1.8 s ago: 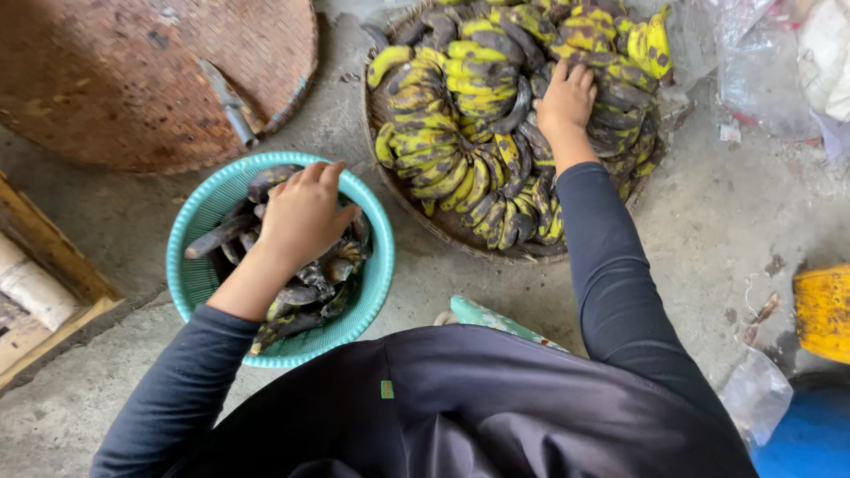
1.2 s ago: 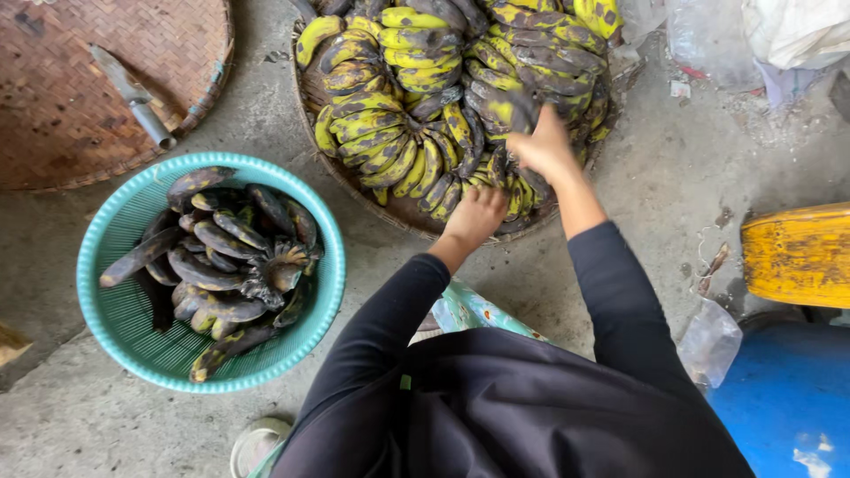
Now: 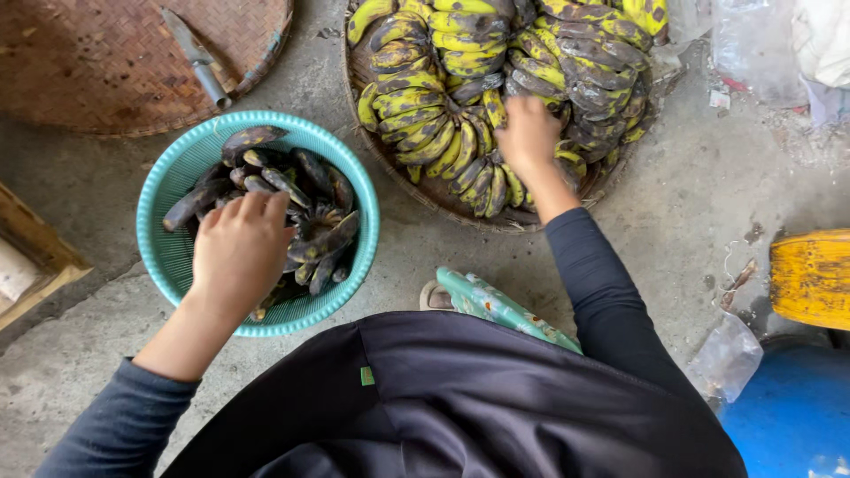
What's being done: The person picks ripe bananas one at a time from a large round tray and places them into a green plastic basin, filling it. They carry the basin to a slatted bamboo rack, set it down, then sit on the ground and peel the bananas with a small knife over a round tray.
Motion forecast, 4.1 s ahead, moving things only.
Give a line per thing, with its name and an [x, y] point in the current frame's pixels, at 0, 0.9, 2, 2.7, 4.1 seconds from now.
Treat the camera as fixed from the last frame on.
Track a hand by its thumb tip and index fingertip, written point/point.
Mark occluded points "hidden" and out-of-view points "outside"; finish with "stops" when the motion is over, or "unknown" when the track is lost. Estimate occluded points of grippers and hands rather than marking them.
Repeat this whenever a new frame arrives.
dark mottled banana: hidden [602, 177] [337, 200] [292, 239] [292, 239]
large yellow-green banana bunch: [598, 46] [598, 46] [598, 46] [598, 46] [595, 10]
left hand: [292, 229]/[282, 194] [371, 212]/[376, 192] [338, 251]/[332, 224] [242, 196]/[226, 168] [239, 195]/[226, 169]
right hand: [498, 132]/[509, 107] [620, 163]/[616, 161] [322, 234]/[314, 168] [661, 65]/[661, 62] [591, 35]/[587, 39]

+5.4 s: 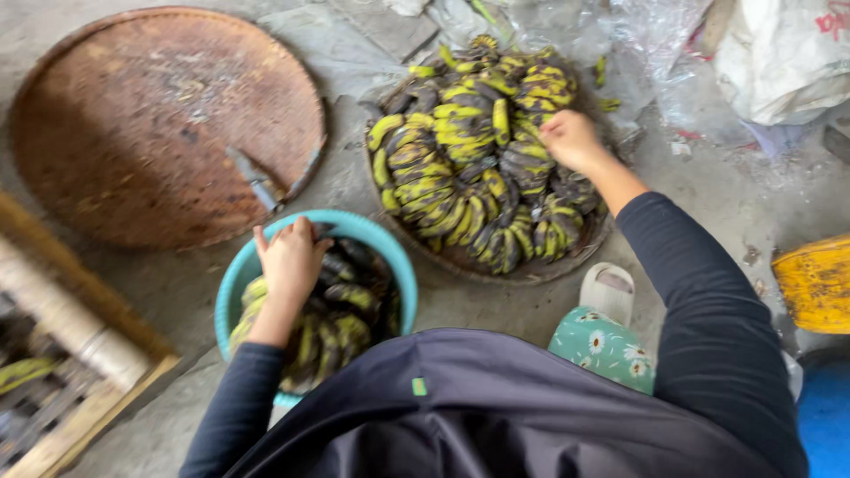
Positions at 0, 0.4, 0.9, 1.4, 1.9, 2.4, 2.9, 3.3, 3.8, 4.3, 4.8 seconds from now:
small yellow-green banana: [607, 104] [607, 104] [580, 123] [580, 92] [559, 106] [383, 301] stops
small spotted yellow banana: [600, 69] [600, 69] [600, 69] [594, 75] [565, 68] [339, 307] hidden hidden hidden [321, 250] [321, 250]
yellow banana with dark patches: [501, 121] [501, 121] [501, 121] [501, 121] [501, 121] [501, 121] [492, 123] [486, 125] [491, 124] [484, 130] [369, 280]
left hand: [329, 244]/[309, 236] [397, 246]/[414, 206] [442, 239]/[433, 186] [431, 235]/[415, 178] [371, 217]/[325, 178] [290, 290]/[232, 288] [384, 232]/[360, 200] [360, 237]/[357, 211] [335, 242]/[304, 215] [284, 240]/[258, 227] [273, 229]/[247, 224]
right hand: [539, 136]/[542, 133] [628, 128]/[627, 129] [580, 137]/[569, 122] [570, 104]/[590, 95] [546, 104]/[525, 87] [353, 306]/[323, 307] [465, 90]/[464, 81] [462, 127]/[478, 100] [464, 99]/[463, 78] [469, 118]/[478, 100] [347, 258]/[339, 259]

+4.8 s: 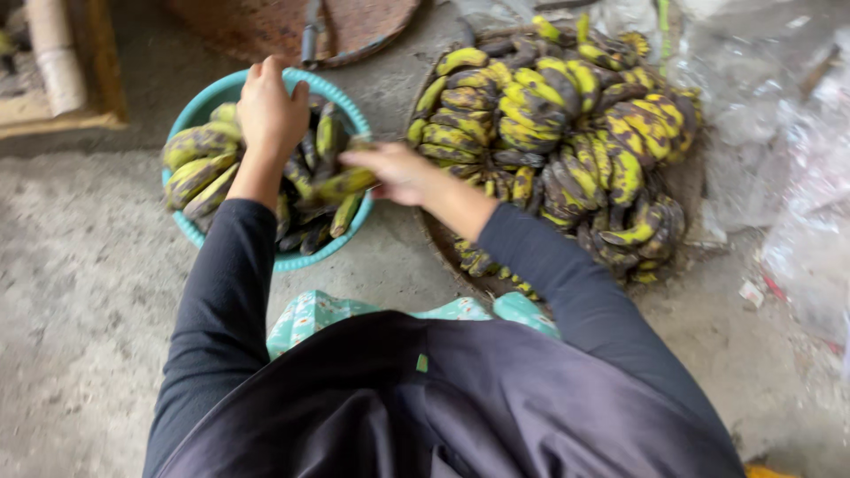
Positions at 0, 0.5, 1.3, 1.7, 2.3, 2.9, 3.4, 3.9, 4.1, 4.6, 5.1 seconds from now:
yellow banana with dark patches: [340, 186] [329, 167] stops
brown-spotted yellow banana bunch: [651, 129] [651, 129] [651, 129] [651, 129] [647, 131] [676, 122] [668, 112] [587, 97] [435, 104] [263, 91] [290, 114]
left hand: [302, 83]/[282, 62] [404, 176]/[416, 131] [378, 175]/[367, 125] [396, 167]/[390, 125] [393, 166]/[388, 123] [392, 160]/[391, 126] [378, 147]/[380, 111] [253, 80]/[224, 59] [238, 93]/[219, 93] [223, 43]/[198, 12] [343, 101]/[323, 61]
right hand: [346, 156]/[344, 154] [579, 119]/[578, 114] [626, 87]/[598, 93] [692, 168]/[657, 178] [680, 141]/[635, 150] [700, 148]/[700, 132] [701, 125]/[705, 110] [635, 86]/[665, 63] [466, 73]/[483, 47] [295, 173]/[288, 159] [707, 168]/[711, 162]

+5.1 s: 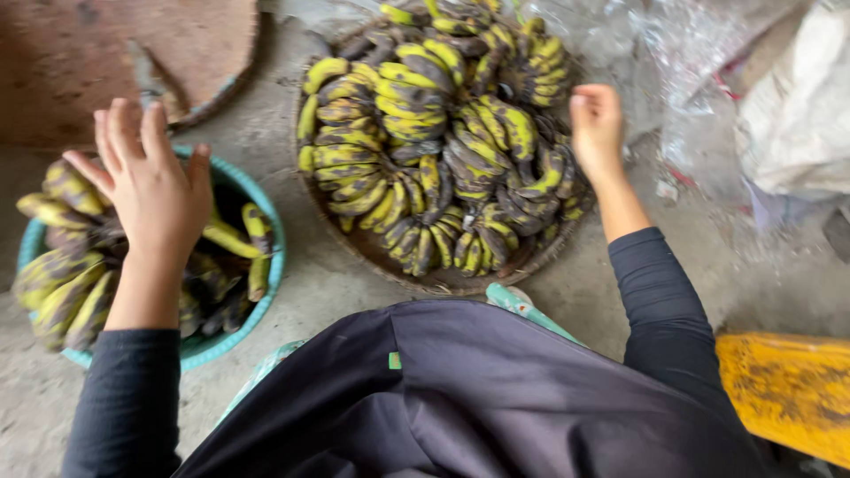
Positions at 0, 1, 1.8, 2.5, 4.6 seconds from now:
dark brown banana bunch: [535, 193] [535, 193] [526, 199] [569, 156] [257, 235]
left hand: [201, 157]/[159, 123] [361, 212]/[352, 172] [357, 216]/[348, 178] [104, 146]/[74, 114] [108, 301]/[123, 285]
right hand: [578, 97]/[580, 90] [528, 235]/[512, 186] [557, 192]/[538, 196] [574, 156]/[573, 147] [541, 242]/[551, 236]

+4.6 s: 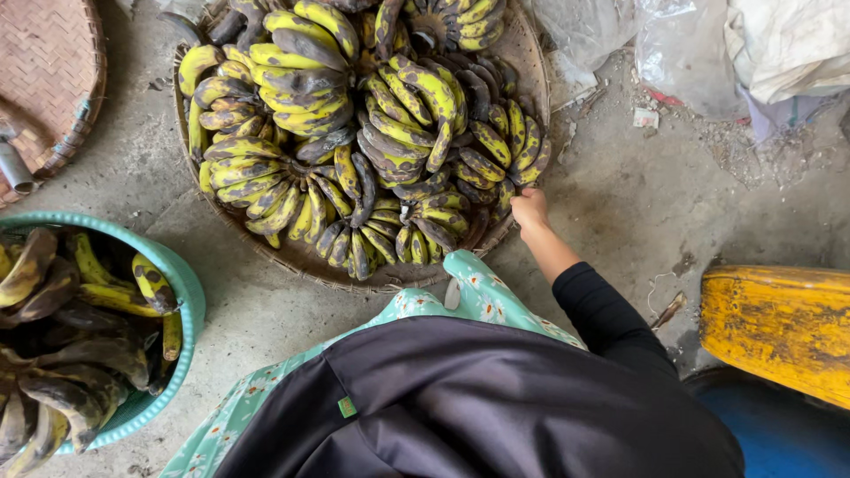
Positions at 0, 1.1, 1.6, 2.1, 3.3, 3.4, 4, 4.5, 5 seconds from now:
black-spotted yellow banana bunch: [505, 149] [505, 149] [506, 145] [506, 145] [498, 149] [500, 142] [518, 92] [85, 285] [123, 337]
left hand: outside/[3, 374] [73, 426]/[79, 392] [93, 405]/[87, 376] [90, 403]/[85, 375] [31, 414]/[44, 382] outside outside outside outside
right hand: [512, 191]/[523, 182] [542, 158]/[530, 162] [540, 163]/[503, 181] [548, 158]/[508, 179] [539, 141]/[501, 134] [531, 130]/[498, 125] [540, 65]/[525, 61] [115, 240]/[117, 240] [186, 195]/[186, 192]

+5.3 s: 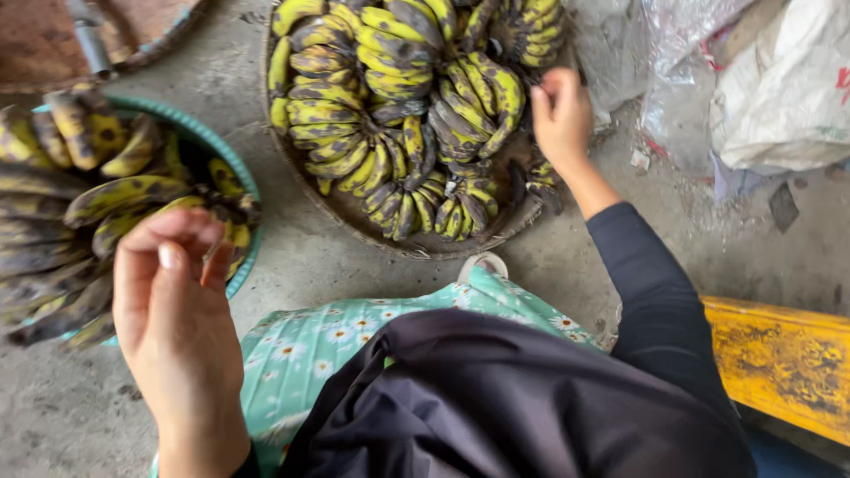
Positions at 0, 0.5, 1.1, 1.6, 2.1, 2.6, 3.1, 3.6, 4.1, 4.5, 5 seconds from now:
reddish-brown overripe banana: [510, 219] [510, 219] [493, 223] [510, 197] [500, 192] [521, 205] [527, 157] [522, 153] [531, 179] [504, 193] [495, 205]
short black banana: [515, 179] [515, 179] [515, 179] [512, 178] [513, 186] [514, 193] [524, 175] [535, 157] [544, 182] [521, 194] [514, 202]
small dark mottled bananas: [542, 183] [542, 183] [532, 177] [545, 171] [555, 126] [537, 157] [536, 147] [552, 151] [551, 170] [532, 166] [510, 173]
left hand: [166, 252]/[177, 235] [433, 255]/[440, 244] [493, 238]/[498, 216] [511, 214]/[493, 189] [507, 217]/[476, 195] [507, 229]/[494, 210] [515, 180]/[505, 155] [520, 178]/[503, 149] [543, 206]/[504, 175] [525, 213]/[494, 211] [521, 222]/[500, 218]
right hand: [534, 94]/[547, 85] [543, 201]/[547, 186] [533, 185]/[527, 177] [533, 202]/[535, 170] [529, 138]/[532, 145] [511, 182]/[533, 158] [514, 164]/[530, 158] [517, 166]/[525, 154] [528, 187]/[526, 168] [519, 186]/[520, 163] [510, 190]/[495, 166]

